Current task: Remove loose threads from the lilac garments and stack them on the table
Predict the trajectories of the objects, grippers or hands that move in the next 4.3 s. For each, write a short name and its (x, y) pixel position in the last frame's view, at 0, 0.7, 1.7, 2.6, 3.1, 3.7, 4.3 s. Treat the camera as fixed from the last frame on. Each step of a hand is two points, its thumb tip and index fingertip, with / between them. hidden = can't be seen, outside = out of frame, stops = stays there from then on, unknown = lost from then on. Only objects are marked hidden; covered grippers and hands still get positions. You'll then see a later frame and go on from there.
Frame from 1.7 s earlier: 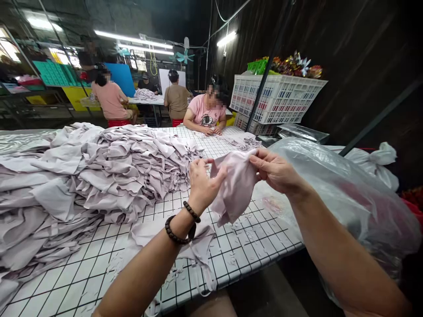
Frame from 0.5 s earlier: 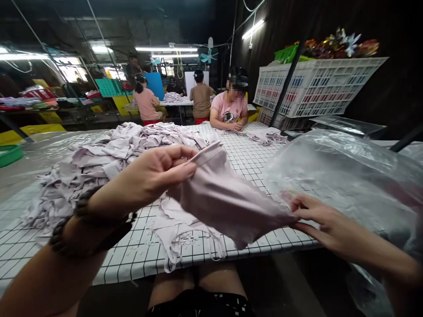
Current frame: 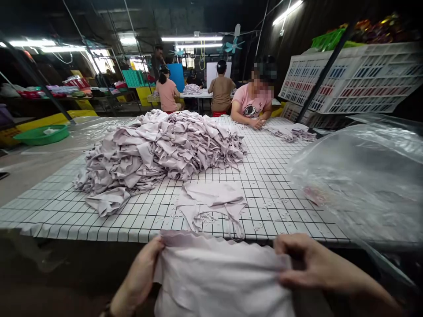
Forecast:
lilac camisole top: (221, 277) (212, 276) stops
left hand: (163, 241)/(173, 238) (180, 197)/(185, 189) (185, 182)/(184, 179) (185, 192)/(181, 182) (187, 193)/(184, 183) (217, 193)/(213, 179) (214, 202)/(208, 183)
right hand: (292, 287)/(291, 271) (240, 200)/(235, 201) (236, 182)/(237, 182) (232, 183)/(232, 183) (234, 184)/(238, 180) (240, 185)/(242, 189) unknown

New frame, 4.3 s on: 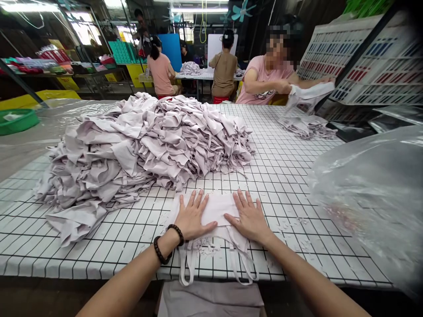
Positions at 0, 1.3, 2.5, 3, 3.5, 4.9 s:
lilac camisole top: (211, 300) (216, 294) (214, 230) (215, 231) (215, 233) (212, 228)
left hand: (215, 223)/(208, 195) (232, 215)/(237, 203) (189, 209)/(183, 206) (188, 205)/(184, 206) (185, 212)/(184, 202) (184, 199)/(181, 193)

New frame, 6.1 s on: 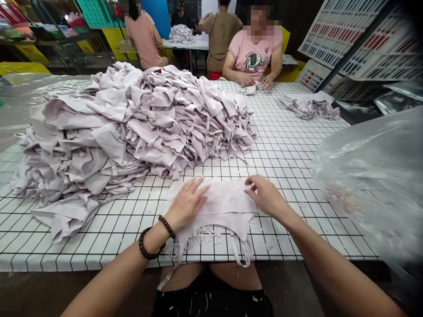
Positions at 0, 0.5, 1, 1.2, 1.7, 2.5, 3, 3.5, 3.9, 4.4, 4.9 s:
lilac camisole top: (215, 204) (206, 209) (208, 215) (210, 218) (210, 217) (208, 201) stops
left hand: (205, 198)/(209, 186) (253, 235)/(254, 211) unknown
right hand: (248, 190)/(246, 187) (251, 266)/(249, 267) (290, 307)/(278, 289) outside/(315, 316) (345, 279)/(332, 270) (230, 216)/(233, 221) (229, 213)/(234, 216) (231, 213)/(235, 217) (231, 213)/(236, 215) (232, 213)/(235, 217) (232, 217)/(236, 224)

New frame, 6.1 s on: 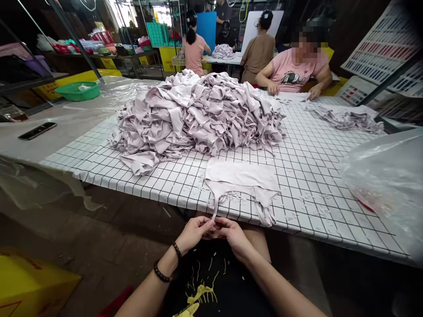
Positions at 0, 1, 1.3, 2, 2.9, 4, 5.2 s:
left hand: (215, 221)/(216, 226) (225, 209)/(220, 217) (222, 204)/(220, 213) (221, 196)/(224, 197) (226, 178)/(227, 178) stops
right hand: (215, 230)/(212, 220) (227, 214)/(219, 213) (226, 195)/(220, 196) (218, 195)/(213, 205) (225, 177)/(226, 183) (227, 178)/(227, 182) (229, 173)/(229, 179)

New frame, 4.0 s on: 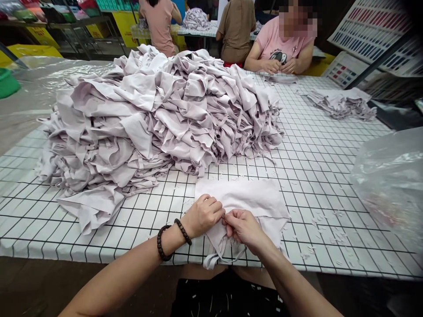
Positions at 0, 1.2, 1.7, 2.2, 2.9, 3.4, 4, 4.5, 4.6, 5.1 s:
lilac camisole top: (241, 204) (240, 204) (240, 202) (231, 192) stops
lilac camisole top: hidden hidden hidden hidden (195, 87) outside outside (311, 68) (322, 86) (306, 135)
left hand: (223, 211)/(222, 214) (224, 214)/(223, 215) (214, 216)/(225, 215) (222, 237)/(231, 213) (205, 179)/(211, 171) (265, 62)/(244, 31) (292, 60)/(270, 58) unknown
right hand: (224, 216)/(225, 224) (227, 212)/(227, 219) (218, 256)/(210, 249) (236, 278)/(231, 252) (193, 88)/(188, 78) outside unknown

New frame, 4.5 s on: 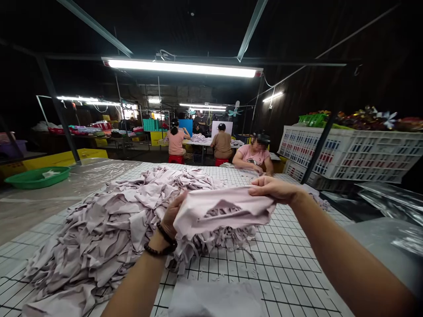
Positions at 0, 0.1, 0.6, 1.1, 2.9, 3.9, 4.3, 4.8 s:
lilac camisole top: (225, 211) (229, 221) (241, 242) (290, 237) hidden outside outside outside
right hand: (251, 192)/(250, 195) (255, 189)/(255, 195) (262, 213)/(254, 226) (273, 199)/(275, 204) outside (251, 297)/(252, 301) (254, 292)/(257, 296) (253, 281)/(256, 280)

